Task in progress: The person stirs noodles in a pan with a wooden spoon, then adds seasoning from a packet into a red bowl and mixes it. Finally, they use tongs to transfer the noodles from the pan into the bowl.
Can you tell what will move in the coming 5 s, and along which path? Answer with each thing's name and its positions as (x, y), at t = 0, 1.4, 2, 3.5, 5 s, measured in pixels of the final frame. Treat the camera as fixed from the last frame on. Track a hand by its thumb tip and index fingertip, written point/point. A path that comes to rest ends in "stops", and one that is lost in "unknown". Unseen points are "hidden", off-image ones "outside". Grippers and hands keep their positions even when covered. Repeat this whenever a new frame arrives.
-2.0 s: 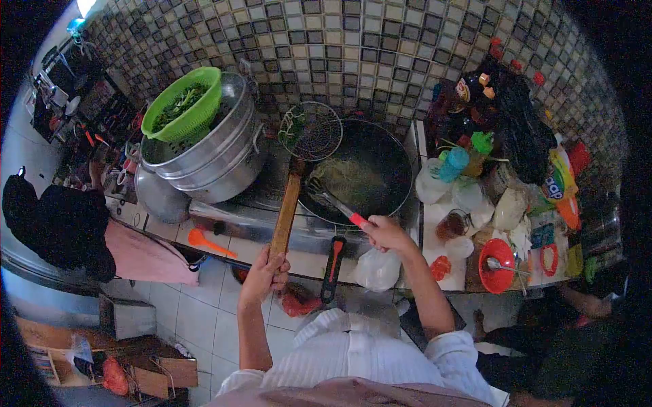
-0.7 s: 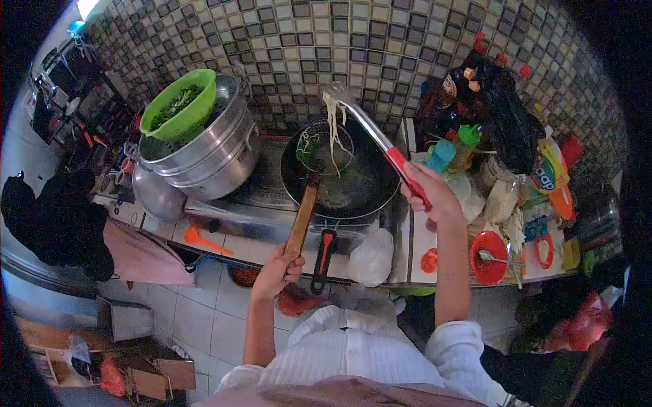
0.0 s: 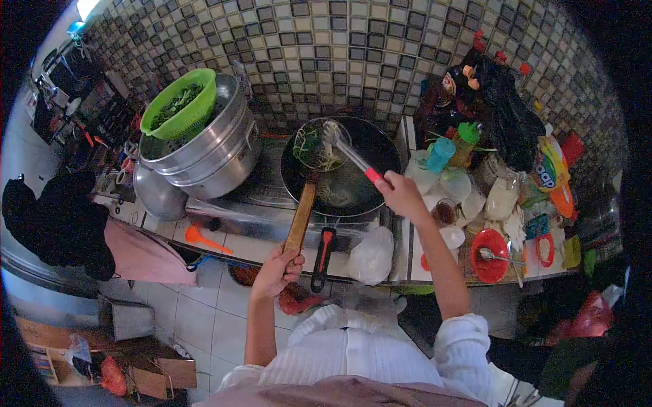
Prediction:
wire skimmer with wooden handle: (311, 180) (291, 166) (289, 165) (312, 176) (289, 167)
metal tongs with red handles: (361, 164) (361, 185) (350, 204) (372, 167) (359, 210)
bunch of pale noodles: (326, 157) (305, 140) (304, 138) (325, 154) (302, 142)
left hand: (297, 249)/(297, 247) (278, 246)/(278, 242) (277, 244)/(278, 240) (296, 247)/(296, 245) (278, 243)/(278, 241)
right hand: (376, 182)/(385, 184) (373, 189)/(385, 195) (370, 211)/(378, 217) (389, 181)/(400, 181) (378, 217)/(385, 226)

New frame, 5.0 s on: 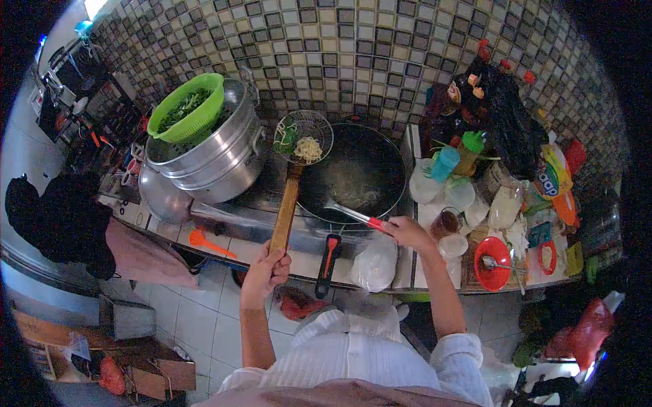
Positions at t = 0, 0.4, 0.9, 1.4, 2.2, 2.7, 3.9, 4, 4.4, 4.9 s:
wire skimmer with wooden handle: (294, 174) (293, 175) (295, 179) (312, 179) (306, 178) (296, 178) (291, 174) (296, 175) (316, 181) (318, 185)
metal tongs with red handles: (363, 218) (363, 212) (389, 150) (377, 167) (390, 205) (360, 210) (368, 203) (378, 194) (390, 137) (390, 183)
bunch of pale noodles: (308, 150) (306, 151) (308, 156) (327, 155) (321, 154) (309, 153) (306, 149) (310, 149) (333, 156) (334, 162)
left hand: (282, 249)/(282, 247) (282, 249)/(283, 247) (286, 252)/(286, 250) (295, 256)/(294, 253) (292, 254)/(291, 251) (283, 253)/(283, 251) (279, 251)/(282, 247) (283, 252)/(285, 248) (299, 258)/(298, 255) (301, 259)/(301, 257)
right hand: (382, 225)/(389, 234) (394, 224)/(392, 235) (422, 174)/(418, 185) (398, 179)/(410, 181) (413, 210)/(428, 219) (376, 218)/(387, 226) (400, 220)/(397, 231) (409, 213)/(406, 224) (423, 167)/(420, 179) (411, 200)/(421, 202)

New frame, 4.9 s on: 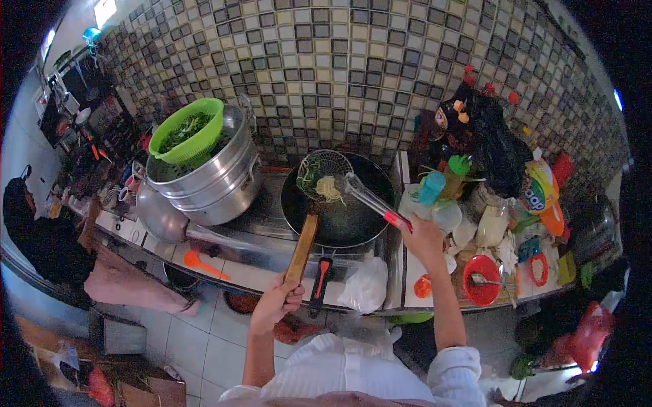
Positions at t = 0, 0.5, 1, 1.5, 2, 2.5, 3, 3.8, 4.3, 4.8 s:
wire skimmer with wooden handle: (313, 210) (302, 204) (292, 205) (283, 202) (294, 204) (310, 212) (296, 205) (292, 197) (288, 201) (288, 203)
metal tongs with red handles: (380, 208) (378, 217) (350, 228) (339, 235) (369, 208) (366, 203) (380, 210) (355, 237) (350, 241) (364, 226)
bunch of pale noodles: (328, 188) (315, 182) (305, 181) (297, 178) (306, 182) (323, 191) (310, 183) (308, 174) (303, 177) (303, 180)
left hand: (297, 279)/(296, 278) (287, 276)/(286, 275) (280, 277)/(279, 276) (271, 276)/(272, 274) (279, 273)/(281, 272) (292, 281)/(293, 279) (282, 274)/(281, 272) (277, 270)/(280, 268) stops
right hand: (400, 223)/(409, 224) (389, 224)/(398, 236) (364, 234)/(372, 238) (366, 244)/(372, 255) (403, 228)/(400, 236) (386, 219)/(398, 221) (394, 224)/(404, 231) (373, 243)/(380, 247) (375, 249)/(381, 261) (393, 241)/(390, 251)

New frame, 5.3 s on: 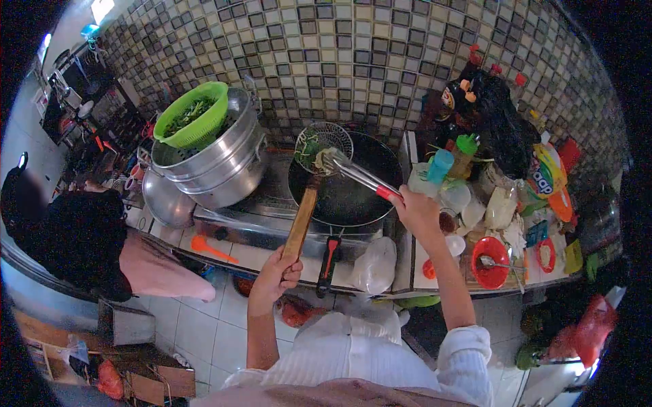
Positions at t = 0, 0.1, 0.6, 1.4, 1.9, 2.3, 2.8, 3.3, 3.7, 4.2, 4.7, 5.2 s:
wire skimmer with wooden handle: (313, 184) (312, 185) (300, 180) (296, 178) (296, 181) (296, 182) (311, 191) (312, 191) (305, 188) (305, 182) (296, 180) (291, 181)
metal tongs with red handles: (368, 180) (373, 178) (383, 186) (357, 209) (361, 220) (360, 220) (381, 178) (385, 182) (390, 192) (368, 205) (362, 213) (351, 217)
bunch of pale noodles: (325, 162) (325, 162) (314, 157) (310, 155) (310, 157) (310, 158) (326, 168) (327, 169) (319, 166) (320, 159) (310, 158) (306, 158)
left hand: (295, 254)/(295, 253) (295, 254)/(294, 253) (285, 252)/(288, 251) (283, 251)/(285, 248) (282, 253)/(284, 251) (284, 254)/(286, 252) (295, 258)/(297, 256) (296, 261)/(297, 258) (289, 258)/(290, 255) (286, 251)/(291, 249) (280, 251)/(282, 248) (279, 249)/(280, 248)
right hand: (392, 197)/(403, 195) (397, 197)/(407, 195) (398, 197)/(410, 205) (373, 214)/(382, 217) (380, 224)/(385, 236) (390, 231)/(389, 242) (412, 202)/(410, 213) (406, 205)/(417, 206) (406, 206)/(417, 214) (384, 214)/(394, 218) (379, 219)/(387, 222) (381, 225)/(380, 235)

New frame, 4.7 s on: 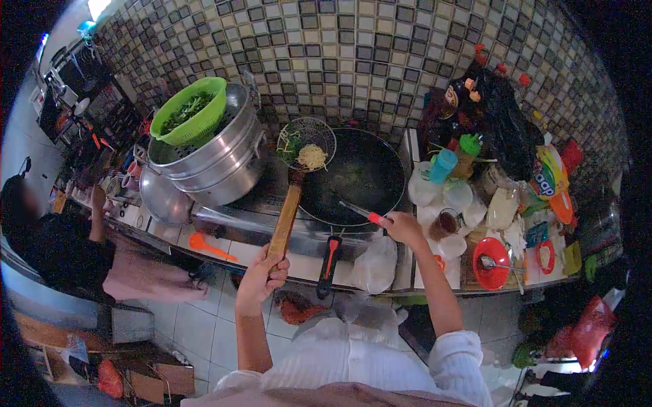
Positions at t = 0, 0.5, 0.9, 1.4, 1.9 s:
wire skimmer with wooden handle: (296, 180) (292, 181) (299, 179) (307, 177) (327, 189)
metal tongs with red handles: (364, 213) (352, 217) (373, 185) (381, 175) (396, 184)
bunch of pale noodles: (312, 157) (307, 157) (315, 157) (324, 156) (344, 171)
right hand: (380, 219)/(388, 222) (382, 226)/(381, 235) (407, 205)/(408, 218) (406, 202)/(417, 205) (425, 215)/(430, 219)

